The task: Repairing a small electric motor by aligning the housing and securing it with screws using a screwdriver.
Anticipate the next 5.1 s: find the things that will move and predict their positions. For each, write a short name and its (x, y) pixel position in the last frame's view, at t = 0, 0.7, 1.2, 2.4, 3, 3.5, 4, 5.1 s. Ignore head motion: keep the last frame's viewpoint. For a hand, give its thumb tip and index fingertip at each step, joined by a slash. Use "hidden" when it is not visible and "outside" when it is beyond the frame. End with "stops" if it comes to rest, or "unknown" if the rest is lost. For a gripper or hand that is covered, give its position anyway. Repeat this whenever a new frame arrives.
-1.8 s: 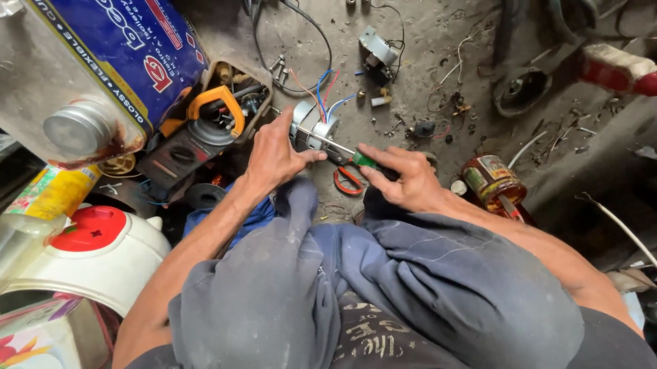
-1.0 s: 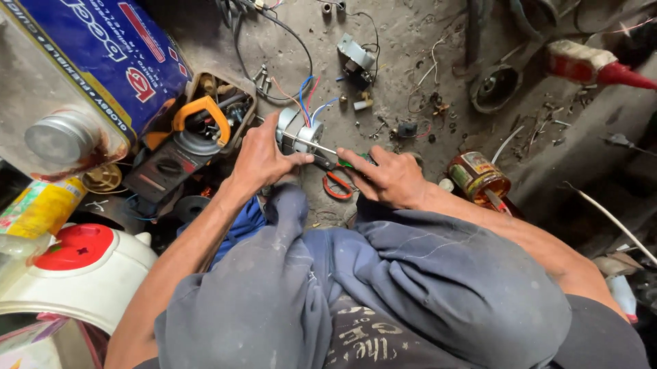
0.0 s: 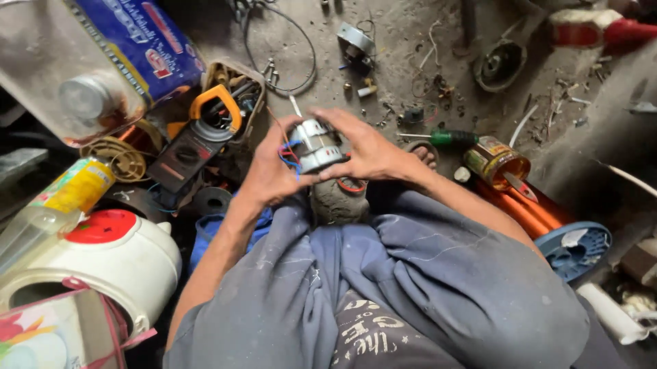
small silver electric motor: (316, 146) (314, 136) (326, 132) (326, 125) stops
green-handled screwdriver: (439, 137) (439, 137) (439, 137) (439, 137) (424, 136) (393, 137) (376, 143) (378, 138)
left hand: (328, 180)/(305, 118) (263, 65)/(259, 65) (298, 76)/(296, 70) (314, 112)/(318, 109) (327, 120)/(336, 117) (314, 104)/(318, 103) (318, 107)/(317, 108) (318, 111)/(316, 110)
right hand: (320, 182)/(310, 114) (339, 156)/(313, 125) (352, 125)/(345, 113) (341, 118)/(345, 116) (430, 150)/(436, 126) (393, 147)/(394, 128) (373, 155)/(374, 135) (373, 149)/(378, 129)

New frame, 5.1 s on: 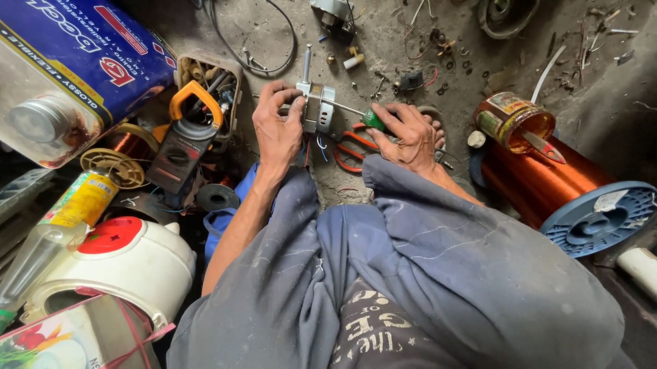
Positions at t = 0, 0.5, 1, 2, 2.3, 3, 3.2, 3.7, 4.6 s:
small silver electric motor: (317, 110) (316, 111) (313, 111) (313, 115) (312, 117) (305, 110) (305, 102) stops
green-handled screwdriver: (370, 117) (371, 113) (371, 109) (368, 115) (366, 112) (358, 105) (355, 95) stops
left hand: (303, 96)/(301, 96) (303, 100)/(303, 92) (301, 101)/(301, 91) (300, 106)/(301, 97) (300, 107)/(301, 98) (297, 76)/(293, 86) (296, 62)/(292, 76) (290, 57)/(292, 78) (296, 59)/(294, 78)
right hand: (371, 129)/(373, 107) (368, 127)/(377, 102) (369, 123)/(382, 105) (360, 127)/(374, 105) (364, 126)/(383, 91) (353, 117)/(369, 102) (356, 108)/(370, 86) (372, 112)/(387, 76) (378, 107)/(367, 80)

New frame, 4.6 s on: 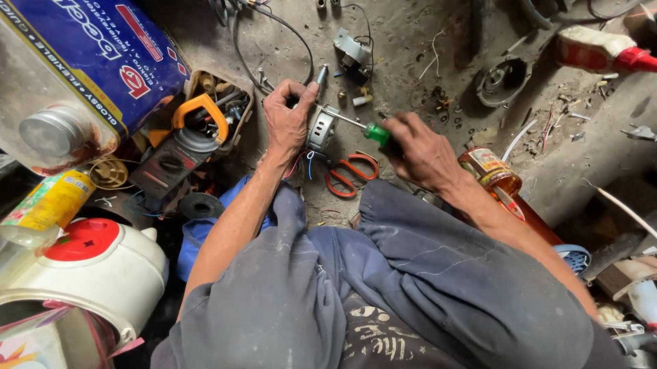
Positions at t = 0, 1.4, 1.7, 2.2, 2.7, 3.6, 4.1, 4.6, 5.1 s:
small silver electric motor: (320, 128) (319, 127) (320, 126) (320, 126) (320, 128) (333, 135) (324, 127) (320, 132) (319, 133)
green-handled screwdriver: (373, 131) (369, 133) (370, 125) (370, 125) (372, 126) (407, 141) (404, 145) (381, 152) (383, 142)
left hand: (317, 85)/(310, 101) (324, 97)/(310, 104) (326, 94)/(311, 102) (320, 94)/(308, 103) (319, 98)/(306, 105) (289, 123)/(291, 111) (274, 139)/(280, 145) (269, 136)/(277, 152) (262, 143)/(265, 144)
right hand: (387, 144)/(385, 121) (378, 148)/(376, 128) (388, 139)/(374, 117) (381, 147)/(373, 111) (383, 141)/(369, 127) (378, 150)/(395, 133) (370, 148)/(384, 136) (348, 154)/(363, 143) (349, 146)/(366, 131)

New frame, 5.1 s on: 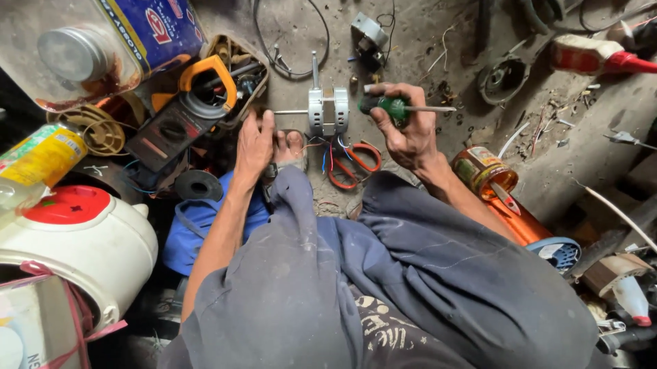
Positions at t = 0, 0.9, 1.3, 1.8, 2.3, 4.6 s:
green-handled screwdriver: (400, 109) (445, 48) (442, 13) (442, 13) (442, 13) hidden
left hand: (271, 114)/(271, 119) (274, 104)/(274, 137) (275, 120)/(277, 118) (273, 111)/(272, 126) (270, 110)/(278, 126) (625, 230)/outside
right hand: (367, 109)/(385, 95) (426, 42)/(440, 40) (345, 75)/(344, 66) (283, 44)/(292, 54) (286, 46)/(287, 42) (406, 215)/(410, 164)

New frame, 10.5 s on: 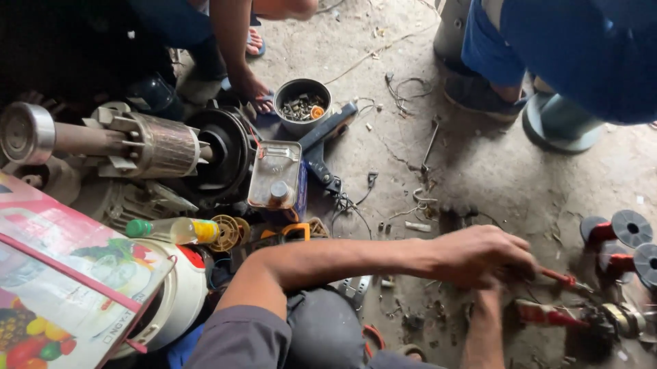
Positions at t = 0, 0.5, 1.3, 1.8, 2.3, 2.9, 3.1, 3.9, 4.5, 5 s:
small silver electric motor: (354, 287) (354, 287) (354, 287) (354, 287) (354, 287) (362, 274) (361, 273) (362, 263) (365, 267) (359, 266)
green-handled screwdriver: hidden hidden (446, 238) (446, 238) (446, 238) (446, 238) (446, 238) (446, 238) (443, 250) (460, 230)
left hand: (518, 288)/(536, 276) (459, 255)/(459, 250) (441, 240)/(440, 240) (409, 241)/(403, 248) (356, 264)/(354, 270) (357, 272)/(353, 278) (355, 271)/(350, 275) (355, 258)/(355, 260) (345, 253)/(344, 256) (339, 263)/(334, 269)
right hand: (469, 248)/(455, 245) (470, 241)/(449, 247) (440, 244)/(438, 246) (417, 248)/(418, 247) (385, 285)/(384, 285) (370, 295)/(370, 289) (368, 290)/(362, 291) (362, 282)/(374, 248) (435, 257)/(451, 260) (457, 236)/(457, 236)

